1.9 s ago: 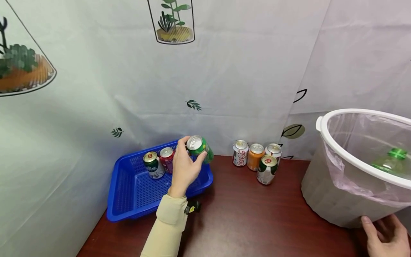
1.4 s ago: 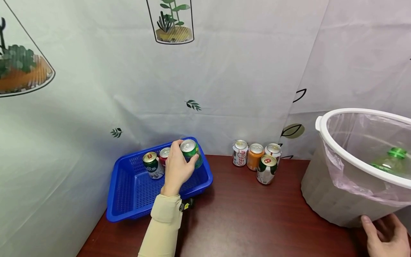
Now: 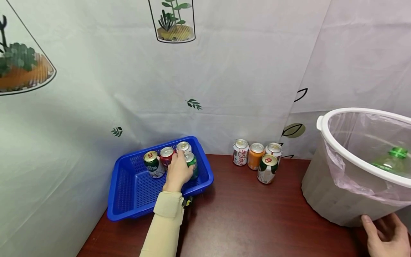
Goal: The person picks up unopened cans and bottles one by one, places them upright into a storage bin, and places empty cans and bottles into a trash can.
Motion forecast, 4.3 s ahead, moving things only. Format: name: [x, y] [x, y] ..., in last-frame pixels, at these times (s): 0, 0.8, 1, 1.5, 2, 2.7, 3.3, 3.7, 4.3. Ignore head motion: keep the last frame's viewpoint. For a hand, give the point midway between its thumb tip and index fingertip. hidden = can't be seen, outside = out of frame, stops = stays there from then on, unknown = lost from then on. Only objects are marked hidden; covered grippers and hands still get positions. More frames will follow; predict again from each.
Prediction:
green and silver beer can: [267, 169] [267, 169] [267, 169] [267, 169] [267, 169] [272, 166] [270, 167] [267, 173] [261, 179]
left hand: [185, 159] [189, 154] [194, 153] [221, 155] [253, 162] [272, 164] [269, 167] [266, 173] [260, 179]

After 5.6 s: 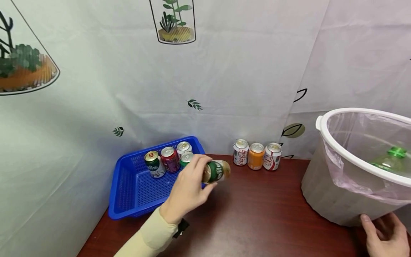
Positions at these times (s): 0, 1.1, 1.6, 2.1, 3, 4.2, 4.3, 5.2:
green and silver beer can: [216, 171] [172, 175] [172, 178] [173, 175] [176, 174] [172, 171] stops
left hand: [212, 173] [167, 177] [167, 177] [168, 173] [171, 167] [214, 154] [220, 152] [241, 144]

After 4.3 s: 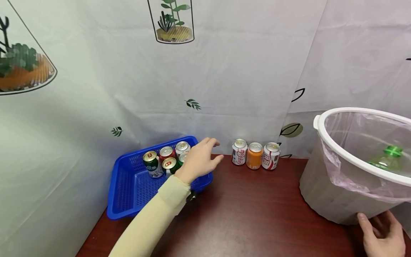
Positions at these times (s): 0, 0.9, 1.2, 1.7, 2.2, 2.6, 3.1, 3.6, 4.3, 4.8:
white Coca-Cola can: [239, 152] [242, 152] [242, 151] [241, 153] [238, 162] [237, 171] [238, 179] [239, 180] [209, 164] [180, 164]
left hand: [219, 151] [239, 144] [241, 144] [241, 146] [237, 154] [236, 165] [236, 178] [237, 180] [205, 164] [174, 161]

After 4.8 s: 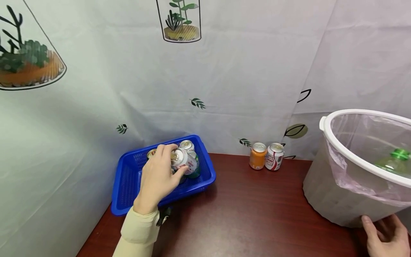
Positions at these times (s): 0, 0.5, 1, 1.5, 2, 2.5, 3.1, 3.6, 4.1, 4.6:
white Coca-Cola can: [184, 162] [167, 174] [159, 180] [159, 183] [159, 182] [161, 176] [161, 177] [158, 175] stops
left hand: [179, 159] [160, 170] [151, 175] [152, 180] [151, 180] [156, 169] [158, 169] [167, 173] [181, 180] [195, 187]

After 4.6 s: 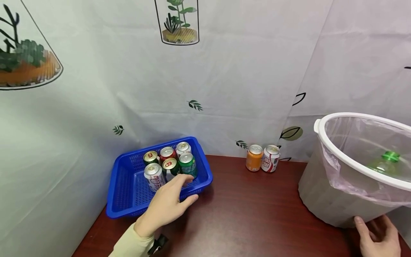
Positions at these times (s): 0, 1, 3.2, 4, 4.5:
blue plastic basket: [159, 178] [160, 178] [199, 185] [204, 188] [204, 186]
left hand: [193, 189] [209, 175] [252, 209] [256, 217] [206, 188]
right hand: [374, 219] [373, 218] [330, 213] [274, 160] [272, 153]

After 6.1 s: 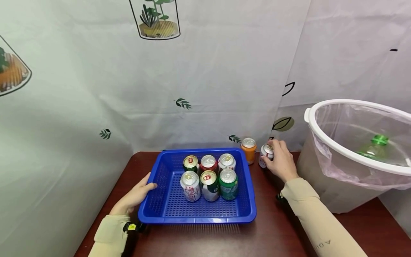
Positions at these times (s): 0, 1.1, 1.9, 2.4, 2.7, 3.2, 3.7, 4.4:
white Coca-Cola can: [266, 156] [252, 180] [204, 200] [197, 201] [196, 201] [197, 201] stops
right hand: [265, 150] [248, 179] [196, 204] [189, 205] [188, 205] [188, 205] [194, 205] [218, 182]

